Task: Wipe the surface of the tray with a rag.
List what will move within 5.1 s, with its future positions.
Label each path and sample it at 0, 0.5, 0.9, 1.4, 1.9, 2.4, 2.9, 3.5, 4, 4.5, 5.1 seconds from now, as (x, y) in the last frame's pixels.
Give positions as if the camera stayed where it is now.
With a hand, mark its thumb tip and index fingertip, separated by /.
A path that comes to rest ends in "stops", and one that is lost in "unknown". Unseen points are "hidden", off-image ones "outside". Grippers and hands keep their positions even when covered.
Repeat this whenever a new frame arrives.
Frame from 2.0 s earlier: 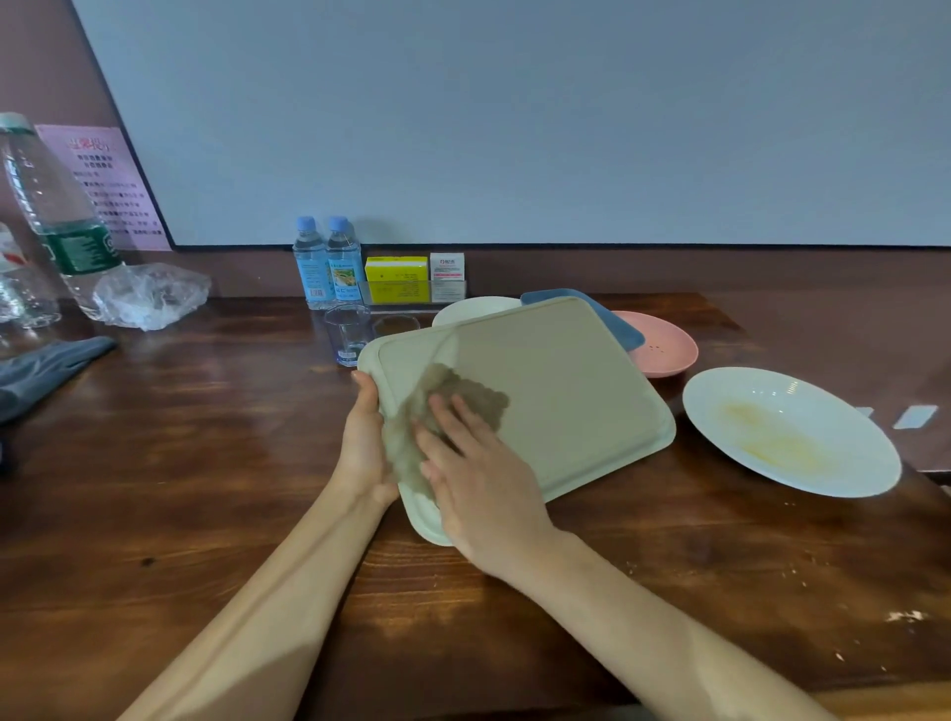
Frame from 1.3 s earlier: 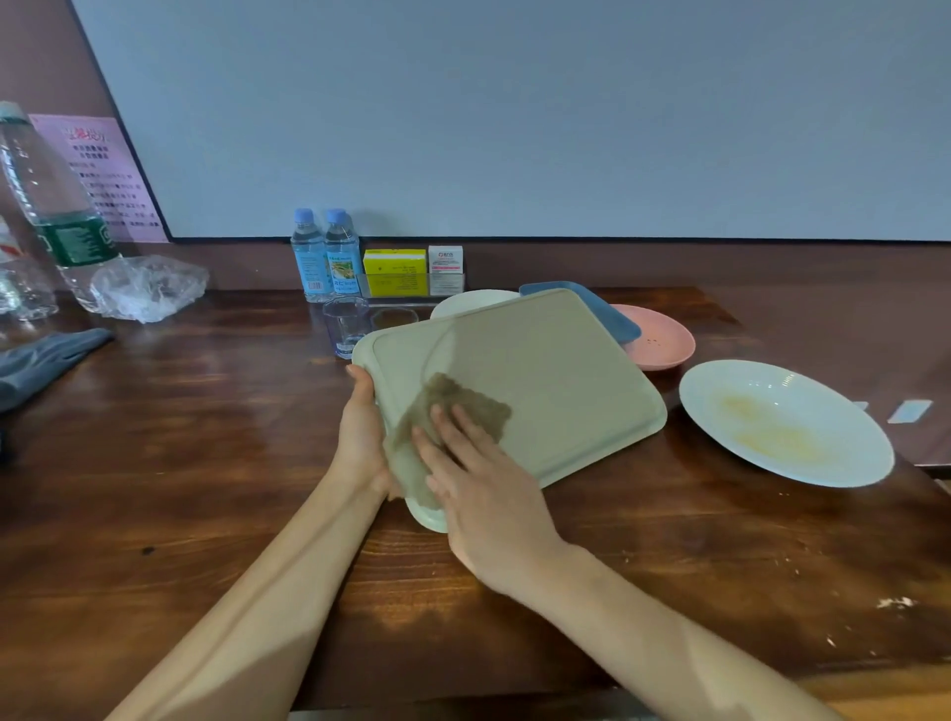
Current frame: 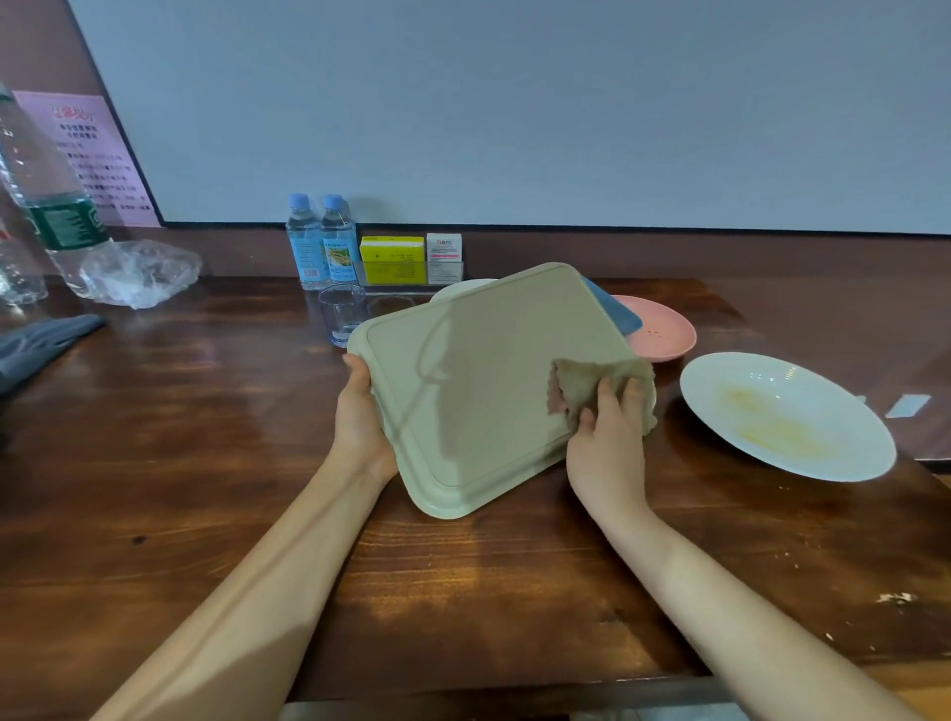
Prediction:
large beige tray: (498, 381) (504, 380) (522, 385) (509, 370) (513, 362) (509, 365) (510, 348) (536, 347) (545, 333) (549, 334) (547, 295)
brown rag: (600, 391) (432, 448) (446, 448) (413, 418) (397, 354) (375, 290) (418, 255) (401, 242) (437, 222) (496, 224) (582, 191)
left hand: (352, 353)/(418, 346) (354, 350)/(422, 358) (366, 351)/(436, 352) (322, 326)/(427, 334) (337, 333)/(435, 327) (446, 374)/(447, 328) (439, 352)/(443, 305) (456, 321)/(457, 282) (456, 311)/(462, 261) (459, 316)/(462, 266) (393, 264)/(378, 223)
right hand: (591, 409)/(610, 376) (444, 508)/(407, 462) (455, 482)/(434, 457) (421, 469)/(397, 397) (395, 370)/(393, 325) (371, 284)/(368, 270) (433, 248)/(434, 239) (443, 232)/(415, 208) (466, 219)/(453, 183) (505, 219)/(502, 186) (598, 189)/(598, 145)

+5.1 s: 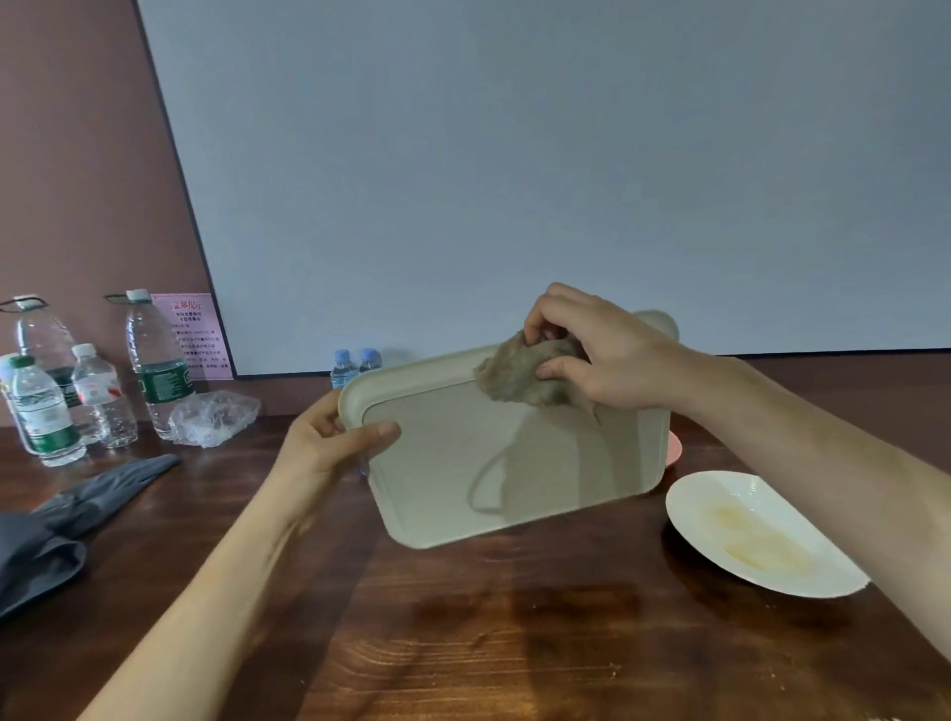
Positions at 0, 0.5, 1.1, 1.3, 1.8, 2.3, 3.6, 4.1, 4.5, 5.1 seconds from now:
large beige tray: (513, 442) (519, 418) (512, 431) (523, 439) (512, 445) (510, 438) (552, 465) (523, 460) (534, 488) (497, 497)
brown rag: (528, 372) (492, 387) (580, 300) (472, 348) (495, 337) (579, 305) (461, 379) (510, 379) (464, 412) (491, 424)
left hand: (401, 428)/(394, 396) (507, 430)/(485, 413) (489, 446)/(481, 409) (503, 387)/(489, 363) (500, 385)/(489, 358) (472, 387)/(467, 358) (498, 443)/(489, 414) (469, 451)/(465, 421) (463, 450)/(465, 407) (459, 456)/(444, 428)
right hand: (539, 369)/(533, 345) (513, 377)/(501, 367) (578, 299)/(581, 270) (502, 340)/(480, 318) (522, 328)/(505, 310) (586, 298)/(582, 273) (489, 362)/(468, 345) (527, 374)/(520, 359) (483, 405)/(481, 392) (504, 416)/(498, 403)

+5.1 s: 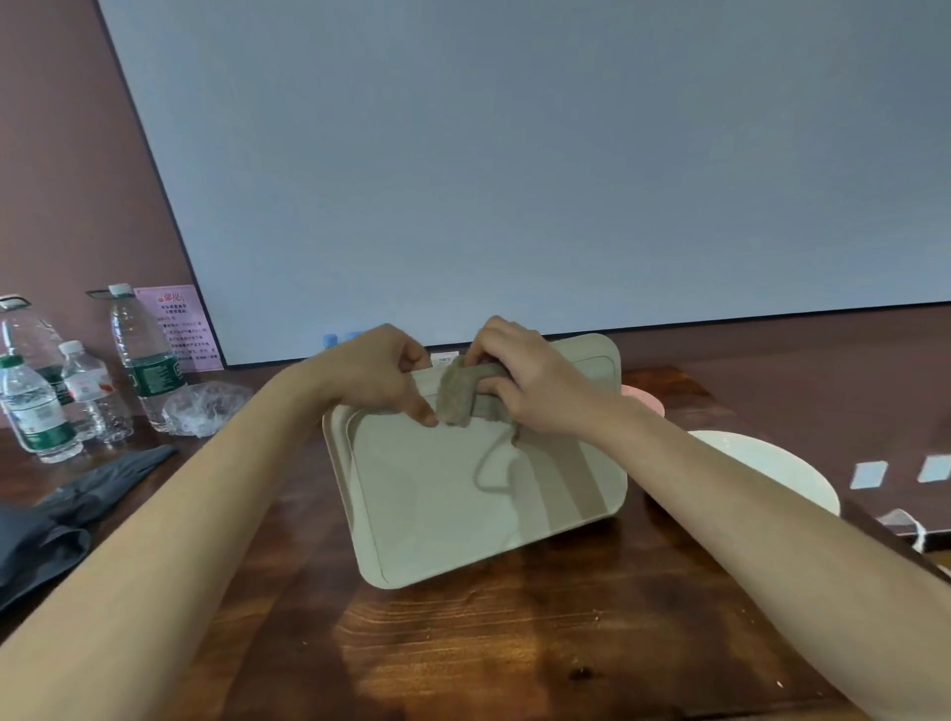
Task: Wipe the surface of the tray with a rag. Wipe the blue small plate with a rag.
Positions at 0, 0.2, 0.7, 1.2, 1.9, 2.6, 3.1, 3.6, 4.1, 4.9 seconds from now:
large beige tray: (478, 461) (479, 449) (447, 441) (444, 411) (459, 521) (497, 565) stops
brown rag: (470, 392) (518, 377) (554, 346) (596, 367) (665, 416) (526, 456) (524, 459) (537, 467) (552, 470) (536, 460)
left hand: (440, 424)/(424, 398) (442, 412)/(429, 392) (518, 390)/(485, 370) (467, 350)/(430, 344) (532, 524)/(534, 511) (501, 439)/(504, 461) (520, 440)/(511, 435) (542, 455)/(526, 457) (540, 468)/(541, 469) (521, 433)/(531, 430)
right hand: (482, 383)/(475, 371) (531, 370)/(524, 355) (571, 346)/(565, 320) (600, 363)/(603, 345) (670, 402)/(661, 390) (540, 432)/(529, 439) (564, 426)/(539, 430) (548, 448)/(535, 435) (561, 439)/(564, 426) (542, 431)/(551, 414)

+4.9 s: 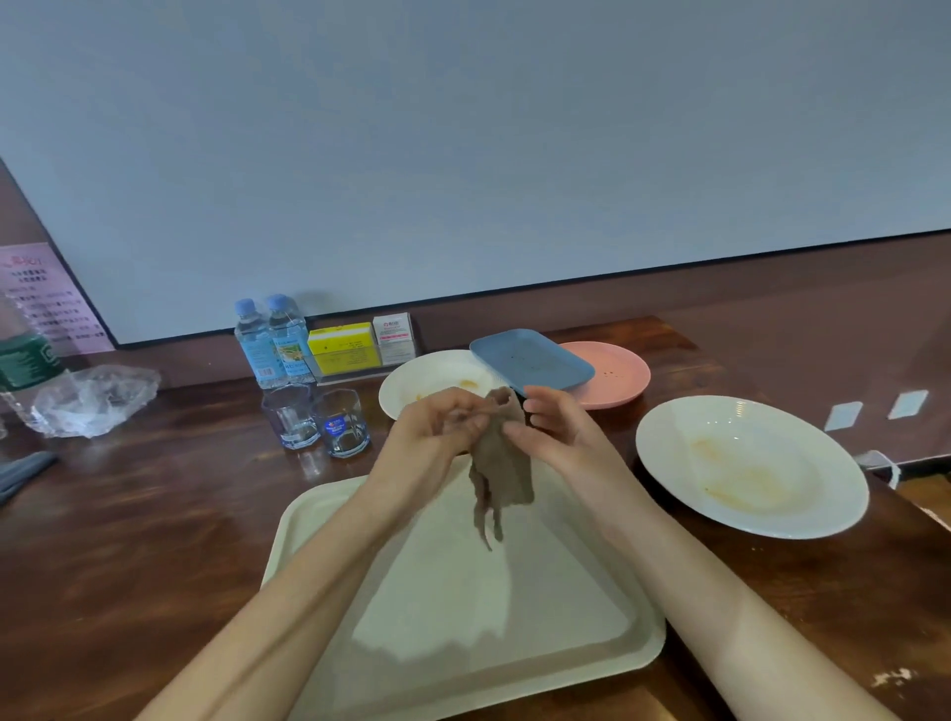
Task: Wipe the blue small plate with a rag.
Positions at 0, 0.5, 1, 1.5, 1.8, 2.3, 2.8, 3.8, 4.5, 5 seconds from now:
brown rag: (499, 458) (566, 425) (595, 409) (512, 351) (423, 389) (444, 368) (445, 372) (372, 478) (364, 485) (380, 491)
small blue rectangular plate: (530, 361) (530, 361) (531, 362) (468, 458) (447, 457) (436, 451) (434, 444) (412, 425) (409, 421) (403, 422)
left hand: (479, 425)/(491, 420) (493, 382)/(498, 392) (491, 376)/(492, 375) (408, 438)/(403, 449) (391, 446)/(394, 450) (378, 445)/(386, 440) (366, 440)/(377, 433) (338, 439)/(354, 451) (331, 439)/(341, 464) (325, 434)/(342, 450)
right hand: (506, 422)/(517, 396) (580, 404)/(548, 400) (587, 410)/(600, 380) (518, 375)/(497, 366) (432, 402)/(430, 395) (453, 384)/(450, 374) (467, 381)/(453, 371) (391, 481)/(379, 483) (391, 491)/(377, 498) (411, 503)/(393, 506)

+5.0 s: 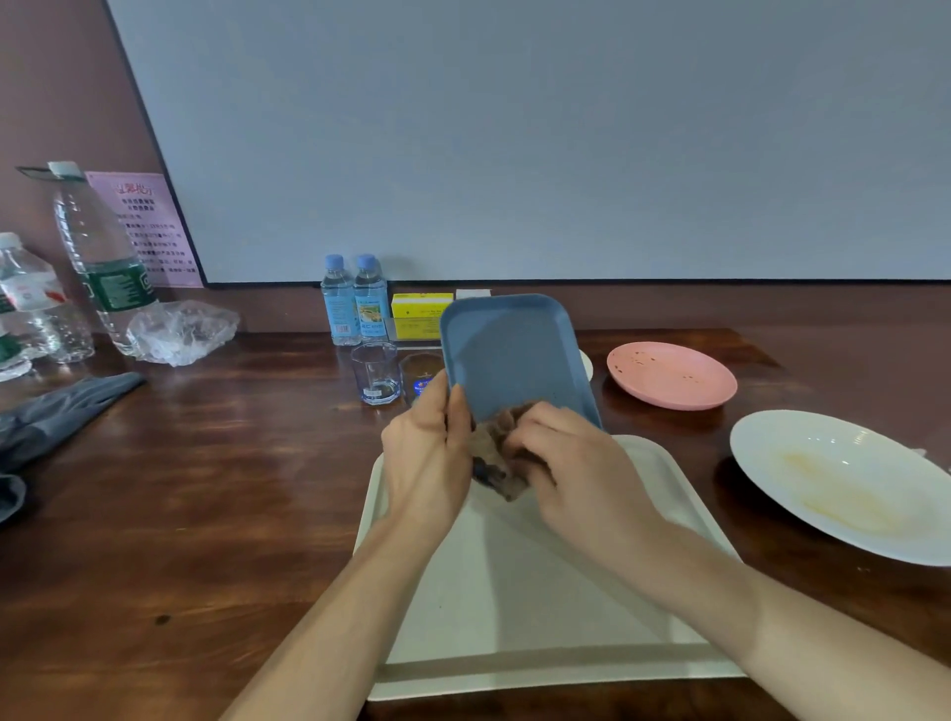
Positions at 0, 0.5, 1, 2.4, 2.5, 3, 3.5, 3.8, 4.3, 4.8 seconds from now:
brown rag: (499, 449) (528, 425) (541, 434) (487, 318) (499, 318) (524, 465) (503, 450) (557, 362) (601, 316) (466, 360)
small blue rectangular plate: (519, 387) (513, 396) (524, 402) (546, 397) (546, 397) (518, 396) (538, 381) (556, 404) (536, 419) (526, 420)
left hand: (448, 386)/(458, 405) (449, 388)/(457, 389) (460, 393)/(471, 387) (478, 403)/(486, 370) (477, 405)/(483, 364) (461, 399)/(460, 358) (465, 397)/(483, 365) (485, 368)/(482, 422) (477, 377)/(498, 385) (462, 395)/(494, 381)
right hand: (528, 464)/(512, 465) (563, 434)/(549, 431) (580, 440)/(566, 436) (507, 316)/(490, 309) (529, 322)/(511, 315) (564, 468)/(543, 465) (532, 460)/(520, 456) (574, 363)/(563, 347) (612, 320)/(608, 304) (489, 384)/(460, 363)

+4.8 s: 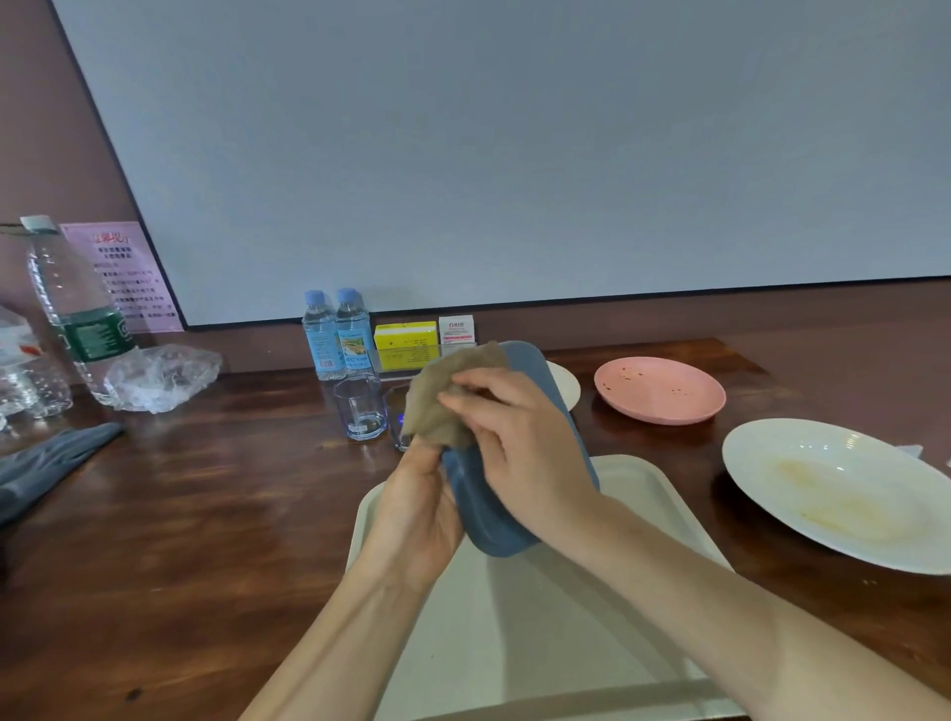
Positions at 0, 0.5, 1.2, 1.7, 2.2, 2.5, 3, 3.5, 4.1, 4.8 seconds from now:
brown rag: (446, 392) (437, 388) (490, 364) (517, 390) (528, 384) (469, 452) (461, 480) (462, 483) (493, 473) (459, 406)
small blue rectangular plate: (513, 449) (471, 437) (489, 445) (486, 439) (483, 436) (479, 434) (476, 428) (475, 429) (474, 432) (506, 466)
left hand: (445, 427)/(477, 410) (434, 420)/(482, 403) (416, 416)/(476, 404) (416, 411)/(479, 400) (415, 411)/(474, 398) (410, 410)/(477, 404) stops
right hand: (470, 416)/(440, 396) (465, 410)/(439, 382) (516, 388)/(492, 365) (552, 413)/(525, 384) (551, 415)/(527, 384) (504, 480)/(472, 448) (507, 502)/(468, 473) (504, 486)/(486, 476) (537, 479)/(513, 468) (465, 415)/(461, 381)

